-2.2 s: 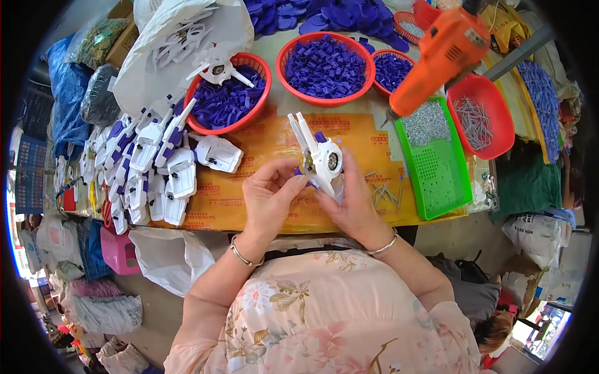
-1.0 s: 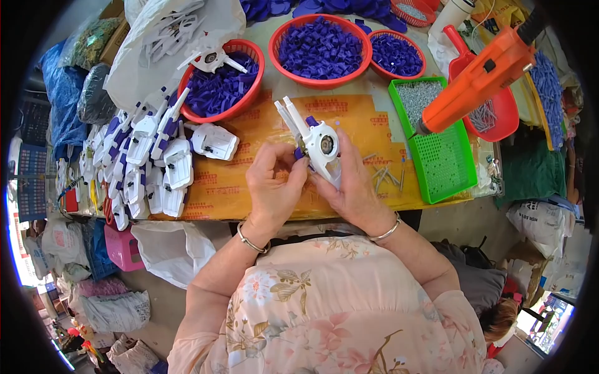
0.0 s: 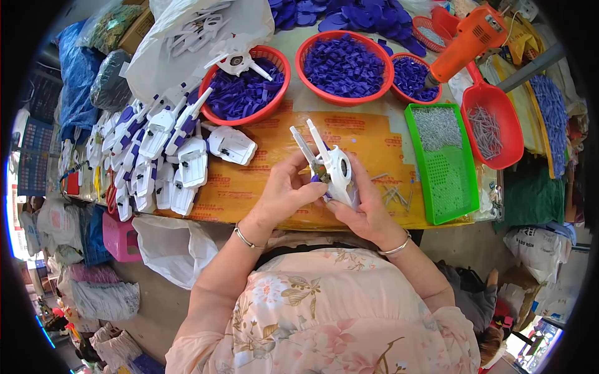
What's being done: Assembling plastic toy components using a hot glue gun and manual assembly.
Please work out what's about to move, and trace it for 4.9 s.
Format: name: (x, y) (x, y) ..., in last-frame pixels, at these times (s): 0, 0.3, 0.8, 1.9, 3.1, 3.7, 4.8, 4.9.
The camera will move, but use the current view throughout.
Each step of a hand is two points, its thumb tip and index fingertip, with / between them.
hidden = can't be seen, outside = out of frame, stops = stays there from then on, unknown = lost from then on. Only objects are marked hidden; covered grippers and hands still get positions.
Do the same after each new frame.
white toy walkie-talkie body: (338, 174) (333, 173) (334, 172) (333, 173) (333, 173) (331, 183) (324, 194) (325, 194)
small purple side button: (316, 180) (311, 178) (311, 178) (310, 178) (313, 183) (313, 195) (305, 204) (306, 204)
left hand: (325, 184)/(322, 158) (324, 183)/(315, 157) (315, 177)/(317, 162) (314, 177)/(314, 165) (310, 187)/(298, 161) (321, 210)/(325, 162) (318, 220)/(324, 165) (318, 221)/(326, 166)
right hand: (331, 206)/(346, 153) (330, 199)/(350, 152) (329, 200)/(350, 152) (329, 199)/(349, 152) (328, 200)/(350, 152) (328, 213)/(339, 161) (330, 220)/(346, 172) (330, 220)/(345, 172)

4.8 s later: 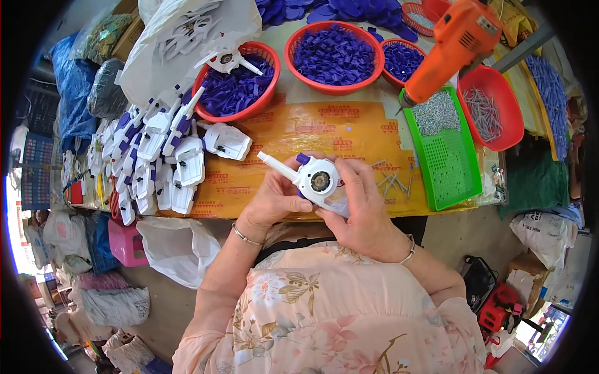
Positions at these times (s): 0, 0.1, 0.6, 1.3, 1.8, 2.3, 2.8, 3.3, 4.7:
white toy walkie-talkie body: (321, 183) (321, 183) (321, 178) (303, 187) (313, 162) (328, 189) (330, 170) (310, 173) (316, 215)
small purple side button: (302, 194) (303, 194) hidden hidden hidden (310, 185) (324, 146) (293, 158) hidden
right hand: (329, 209)/(341, 160) (329, 210)/(341, 160) (330, 205)/(340, 158) (334, 209)/(339, 194) (341, 164)/(333, 175) (336, 190)/(336, 172) (349, 156)/(341, 153) (316, 168)/(320, 160) (393, 68)/(397, 55)

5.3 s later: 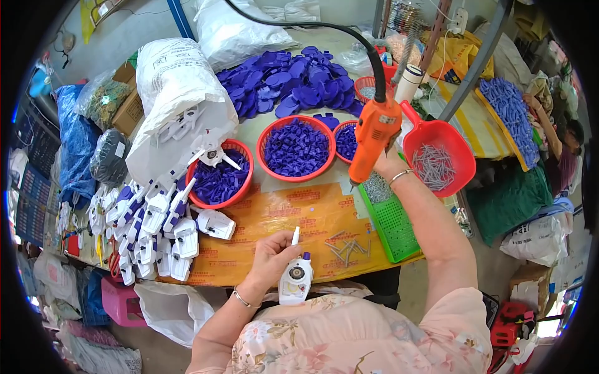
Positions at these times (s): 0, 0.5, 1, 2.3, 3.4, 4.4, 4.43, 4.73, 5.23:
white toy walkie-talkie body: (295, 280) (293, 280) (293, 281) (296, 290) (265, 231) (274, 241) (272, 241) (277, 241) (270, 243)
small purple side button: hidden hidden hidden hidden (245, 231) (257, 236) (255, 236) (260, 235) (257, 239)
small purple antenna cap: hidden hidden hidden (300, 242) (233, 186) (251, 194) (249, 195) (256, 194) (244, 189)
purple oval cover plate: hidden hidden hidden hidden hidden hidden hidden (336, 92) (266, 230)
red basket of purple pieces: (296, 148) (296, 148) (296, 148) (296, 148) (296, 148) (310, 132) (307, 133) (282, 147) (282, 147)
left hand: (295, 249)/(297, 243) (297, 249)/(299, 243) (298, 249)/(301, 245) (304, 257)/(307, 257) (265, 238)/(263, 210) (274, 242)/(276, 222) (274, 242)/(276, 222) (278, 242)/(278, 219) (248, 223)/(271, 215)
right hand: (352, 139)/(355, 128) (360, 143)/(357, 136) (372, 135)/(375, 131) (300, 240)/(301, 240) (281, 246)/(276, 251) (332, 112)/(341, 111) (334, 113)/(343, 111) (345, 90)/(347, 86) (280, 219)/(264, 213)

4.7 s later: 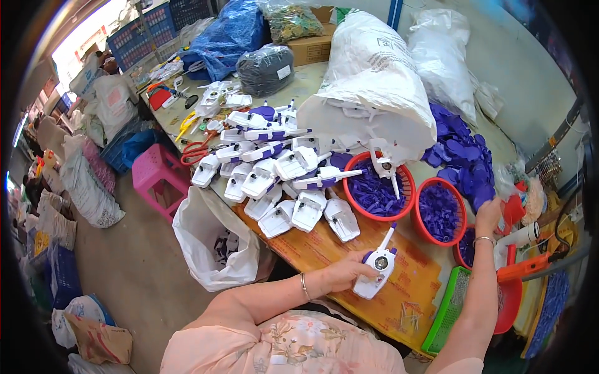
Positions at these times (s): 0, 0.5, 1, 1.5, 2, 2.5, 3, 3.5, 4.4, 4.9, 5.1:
white toy walkie-talkie body: (375, 271) (379, 272) (377, 268) (379, 276) (366, 294) (382, 281) (382, 284) (387, 275) (385, 282) (396, 280) (395, 285)
small purple side button: (367, 256) (366, 258) (365, 261) (365, 271) hidden hidden hidden hidden hidden (398, 270) (396, 279)
small purple antenna cap: (394, 225) (398, 218) (382, 220) (382, 225) (393, 240) (391, 236) (390, 236) (375, 224) (361, 245) (440, 253) (441, 269)
purple oval cover plate: (484, 197) (393, 264) (389, 277) (403, 288) (380, 282) (400, 280) (388, 288) (387, 280) (385, 288) (396, 285) (392, 292)
left hand: (378, 274)/(389, 256) (379, 245)/(397, 253) (381, 275)/(386, 247) (374, 261)/(386, 247) (374, 261)/(389, 268) (385, 268)/(392, 255) (383, 266)/(390, 255) (386, 279)/(397, 251) (373, 293)/(390, 269) (382, 298)/(382, 285) (374, 301)/(380, 287)
right hand: (491, 202)/(493, 200) (405, 264)/(408, 253) (378, 294)/(396, 267) (399, 305)/(412, 270) (380, 307)/(379, 289) (386, 292)/(406, 271) (377, 303)/(400, 279) (389, 297)/(402, 279) (382, 300)/(403, 281) (407, 286)/(408, 272) (402, 292)/(407, 278)

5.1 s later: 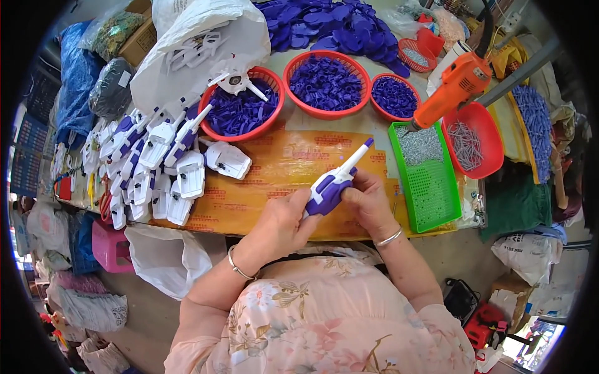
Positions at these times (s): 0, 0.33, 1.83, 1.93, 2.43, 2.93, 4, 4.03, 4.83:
white toy walkie-talkie body: (328, 189) (329, 196) (112, 148) (106, 154) hidden hidden hidden hidden hidden
small purple antenna cap: (370, 142) (381, 160) (129, 103) hidden hidden hidden hidden hidden hidden
white toy back shell with antenna: hidden hidden hidden hidden (227, 66) (214, 67) (161, 45) (165, 43) (134, 24)
white toy front shell with speaker: (235, 80) (235, 80) (235, 80) (235, 80) (237, 81) (237, 85) (187, 62) (188, 62) (168, 47)
left hand: (317, 218)/(311, 201) (313, 220)/(312, 199) (118, 167)/(111, 149) (117, 169)/(112, 150) (233, 91)/(229, 54) (222, 72)/(220, 61) (171, 44)/(168, 31) (171, 43)/(171, 30) (146, 22)/(146, 6)
right hand: (342, 191)/(338, 173) (338, 207)/(335, 173) (335, 179)/(331, 170) (331, 181)/(328, 174) (331, 184)/(329, 180) (328, 186)/(327, 182) (328, 184)/(326, 181) (328, 184)/(326, 181) (327, 187)/(328, 186)

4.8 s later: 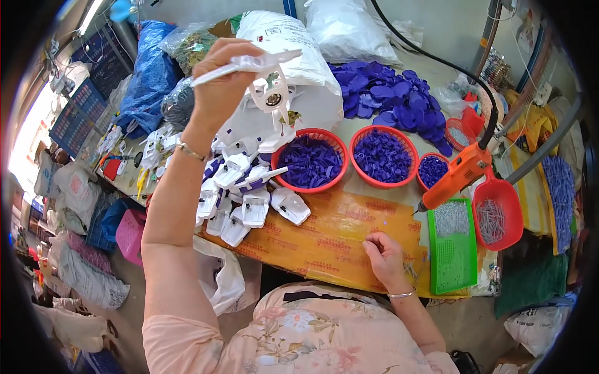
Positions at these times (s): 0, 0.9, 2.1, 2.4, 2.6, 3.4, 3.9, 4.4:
white toy back shell with antenna: (247, 65) (326, 167) (365, 218) (324, 232) (318, 229) (328, 212) (324, 166) (311, 180)
white toy front shell with speaker: (272, 96) (346, 217) (353, 223) (355, 224) (355, 224) (355, 222) (351, 210) (346, 221)
small green circuit board: hidden (340, 191) hidden hidden (365, 238) (355, 232) (354, 230) (354, 227)
left hand: (257, 66)/(262, 54) (324, 182)/(323, 168) (353, 235)/(342, 206) (312, 211)/(332, 207) (305, 210)/(328, 210) (322, 196)/(341, 186) (305, 129)/(352, 142) (286, 149)/(331, 152)
right hand: (367, 244)/(368, 243) (394, 241)/(398, 232) (363, 246)/(372, 236) (340, 264)/(348, 250) (383, 241)/(386, 236) (372, 204)/(366, 202) (364, 218)/(358, 201) (366, 231)/(363, 216)

